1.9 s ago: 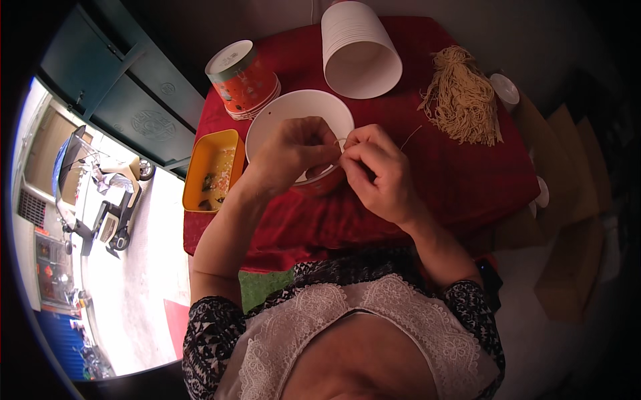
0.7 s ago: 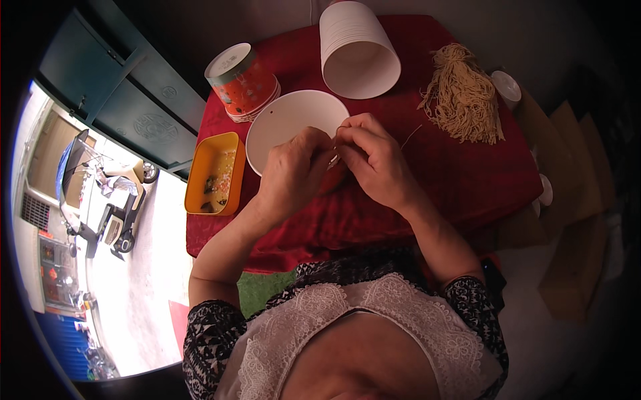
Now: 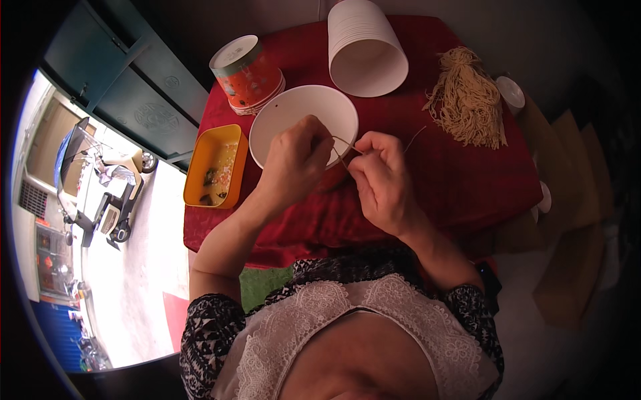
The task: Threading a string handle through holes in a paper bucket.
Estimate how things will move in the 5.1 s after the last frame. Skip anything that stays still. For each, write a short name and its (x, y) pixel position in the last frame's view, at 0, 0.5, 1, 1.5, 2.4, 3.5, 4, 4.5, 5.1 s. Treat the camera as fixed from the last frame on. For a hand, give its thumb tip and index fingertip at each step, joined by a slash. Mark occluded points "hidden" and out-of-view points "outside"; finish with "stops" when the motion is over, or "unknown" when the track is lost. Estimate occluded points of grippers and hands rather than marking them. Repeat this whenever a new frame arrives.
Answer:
orange patterned paper bucket: (303, 134) (303, 133) (312, 136) (303, 105) (307, 107) (300, 113) stops
beige handle string: (346, 144) (343, 144) (346, 169) (337, 142) (345, 137) (334, 140) stops
left hand: (326, 143)/(323, 140) (325, 139)/(322, 135) (333, 185)/(333, 162) (308, 164)/(310, 157) (331, 143)/(330, 143) (322, 124)/(317, 129) (319, 135)/(324, 132) (324, 141)/(323, 138) (323, 129)/(328, 138)
right hand: (354, 169)/(356, 165) (354, 165)/(355, 159) (356, 152)/(358, 147) (343, 124)/(347, 123) (347, 134)/(346, 130) (341, 145)/(343, 142) stops

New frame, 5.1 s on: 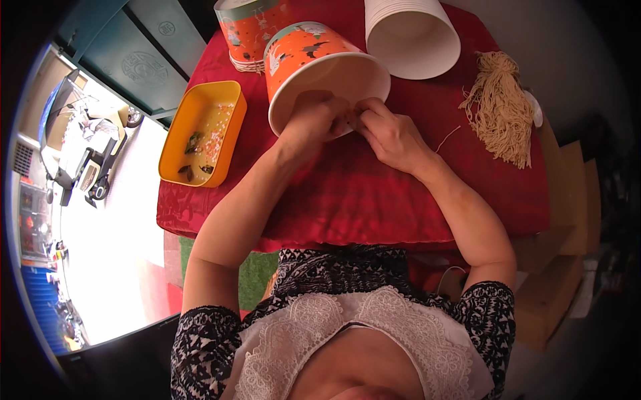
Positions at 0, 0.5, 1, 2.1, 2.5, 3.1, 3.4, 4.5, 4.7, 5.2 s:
beige handle string: (354, 120) (354, 120) (358, 120) (377, 128) (369, 121) (366, 124) stops
left hand: (346, 105)/(349, 116) (353, 103)/(348, 116) (353, 121)/(348, 126) (354, 119)/(351, 122) (362, 117)/(360, 122) (362, 118)/(359, 122) (359, 114)/(359, 121) (352, 131)/(352, 128) stops
right hand: (364, 128)/(366, 123) (367, 125)/(368, 124) (369, 123)/(369, 120) (395, 109)/(398, 109) (374, 123)/(374, 109) (372, 125)/(372, 118) (369, 121)/(370, 119) (366, 124)/(371, 122) (367, 124)/(371, 124) (367, 127)/(370, 127)

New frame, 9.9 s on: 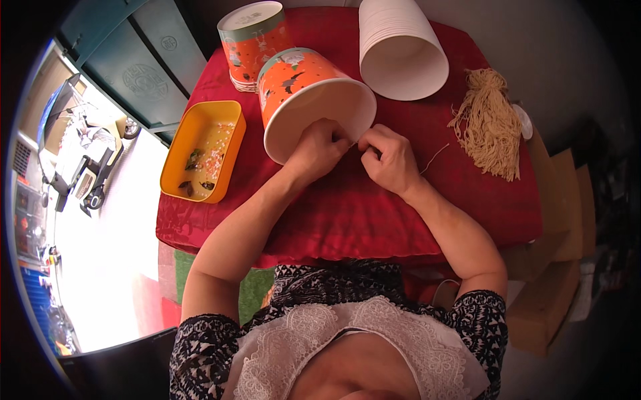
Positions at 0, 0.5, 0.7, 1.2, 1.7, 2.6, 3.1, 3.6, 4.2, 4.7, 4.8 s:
right hand: (370, 146)/(365, 141) (357, 147)/(358, 139) (357, 144)/(358, 138) (359, 145)/(361, 142) (358, 147)/(357, 142) (357, 145)/(357, 142) (356, 148)/(356, 145) (356, 142)/(357, 140) stops

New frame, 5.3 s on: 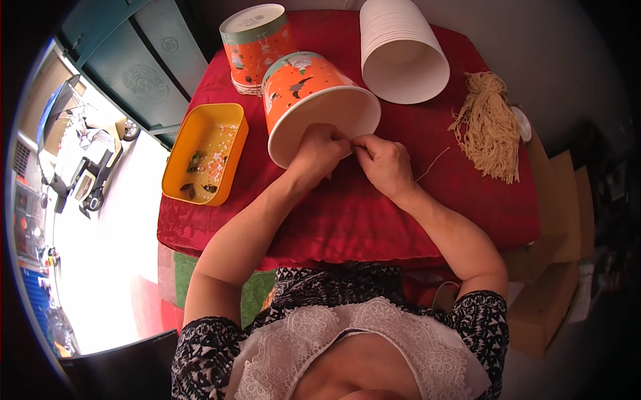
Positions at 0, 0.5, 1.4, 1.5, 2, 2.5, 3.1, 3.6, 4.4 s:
beige handle string: (354, 145) (355, 147) (353, 147) (352, 146) (353, 146) (353, 147) (351, 148) (351, 149) (362, 155)
right hand: (356, 147)/(356, 143) (358, 146)/(359, 145) (359, 145)/(356, 146) (360, 144)/(356, 145) (360, 145)/(356, 145) (360, 146)/(356, 147) (361, 149)/(361, 145) (370, 150)/(362, 146) (364, 135)/(374, 140)

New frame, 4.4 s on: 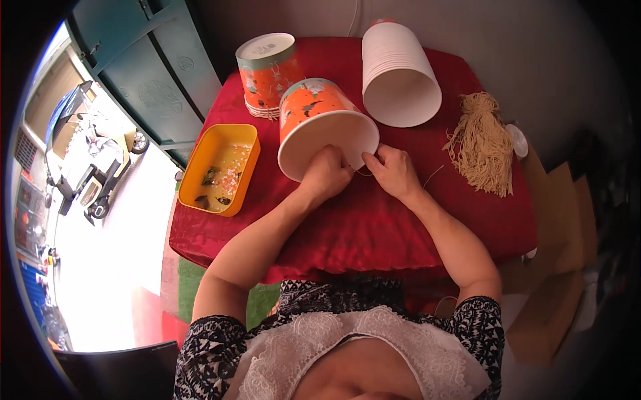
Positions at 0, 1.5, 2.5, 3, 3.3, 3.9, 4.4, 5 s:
orange patterned paper bucket: (325, 128) (330, 165) stops
beige handle string: (364, 174) (416, 186) (416, 217) (383, 220) (371, 228) (379, 207) (374, 196) (368, 188)
left hand: (350, 165)/(344, 169) (318, 203)/(297, 188) (389, 274)/(380, 261) (361, 278)/(352, 273) (350, 275)/(343, 266) (324, 251)/(320, 244) (319, 250)/(312, 247) (318, 191)/(324, 176)
right hand: (366, 155)/(375, 160) (462, 198)/(445, 188) (453, 215)/(446, 209) (389, 256)/(385, 241) (365, 270)/(365, 261) (364, 230)/(375, 240) (351, 220)/(364, 228) (350, 207)/(360, 211)

